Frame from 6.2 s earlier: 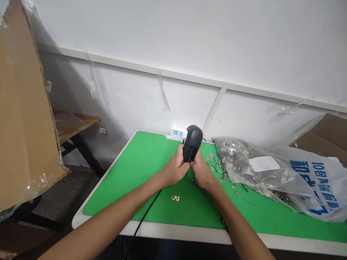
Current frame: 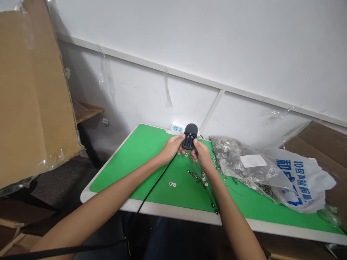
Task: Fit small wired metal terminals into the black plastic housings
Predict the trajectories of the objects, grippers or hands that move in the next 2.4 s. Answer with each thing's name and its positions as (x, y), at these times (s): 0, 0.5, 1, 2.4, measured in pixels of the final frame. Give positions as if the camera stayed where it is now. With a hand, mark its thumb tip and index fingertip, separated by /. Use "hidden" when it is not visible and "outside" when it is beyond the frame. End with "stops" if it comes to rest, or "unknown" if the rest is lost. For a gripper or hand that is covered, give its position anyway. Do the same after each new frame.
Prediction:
black plastic housing: (190, 136) (185, 134) (187, 134) (193, 147)
left hand: (187, 133)/(185, 144) (181, 131)/(181, 141) (182, 132)/(181, 140) (194, 140)/(192, 137)
right hand: (195, 138)/(193, 149) (200, 137)/(200, 143) (202, 136)/(202, 136) (206, 140)/(200, 131)

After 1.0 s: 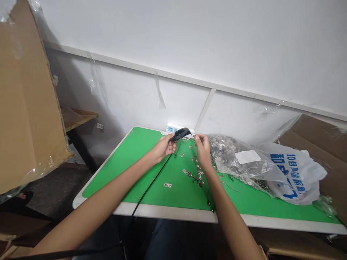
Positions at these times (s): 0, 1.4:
black plastic housing: (181, 134) (186, 147)
left hand: (176, 133)/(175, 141) (186, 140)/(185, 137)

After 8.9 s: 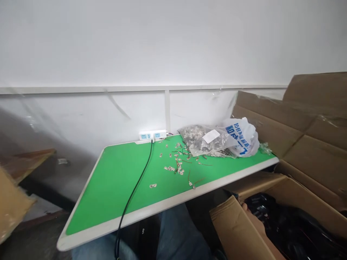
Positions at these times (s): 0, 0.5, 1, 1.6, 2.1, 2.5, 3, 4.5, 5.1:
bunch of black plastic housings: hidden hidden (284, 208) (174, 173) (142, 177) (162, 179) (226, 215) hidden hidden
black plastic housing: hidden hidden hidden hidden (180, 176) (193, 180) hidden (284, 204) (156, 158)

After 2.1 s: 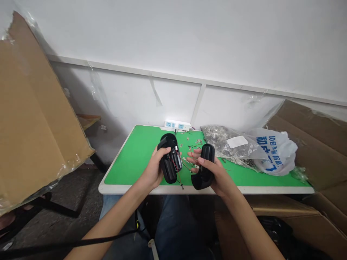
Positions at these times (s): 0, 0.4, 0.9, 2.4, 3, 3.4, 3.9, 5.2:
bunch of black plastic housings: (170, 157) (187, 165) (242, 219) hidden hidden hidden hidden hidden
black plastic housing: (204, 168) (216, 175) hidden (309, 236) (180, 145) (184, 149) (175, 136) (173, 131)
left hand: (172, 147)/(170, 146) (193, 162)/(183, 149) (238, 195)/(237, 186) (182, 129)/(183, 133) (182, 153)/(186, 134) (183, 152)/(193, 141) (172, 136)/(180, 128) (175, 132)/(173, 129)
right hand: (198, 158)/(195, 152) (196, 185)/(206, 166) (241, 213)/(240, 204) (283, 219)/(294, 221) (177, 158)/(177, 141) (187, 159)/(188, 137) (190, 146)/(190, 148) (201, 154)/(203, 154)

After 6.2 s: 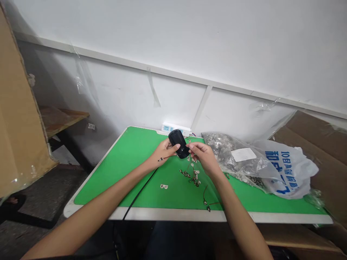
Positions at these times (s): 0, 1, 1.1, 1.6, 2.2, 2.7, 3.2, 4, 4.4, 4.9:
black plastic housing: (179, 144) (181, 145) (182, 145) (183, 147) (183, 149) (186, 149) (187, 153) (188, 156) (188, 158) (188, 161)
left hand: (181, 145)/(182, 141) (184, 148)/(184, 146) (184, 148)/(184, 146) (184, 150)/(186, 148) (186, 152)/(186, 151) (185, 157)/(189, 144) (189, 163)/(190, 145) (189, 167)/(191, 147) (190, 171)/(191, 150) (190, 170)/(192, 152)
right hand: (189, 145)/(187, 147) (184, 150)/(187, 155) (184, 150)/(187, 155) (185, 151)/(188, 154) (186, 152)/(188, 154) (189, 149)/(191, 151) (188, 150)/(190, 153) (189, 155)/(192, 156) (190, 157)/(191, 157) (190, 159)/(193, 160)

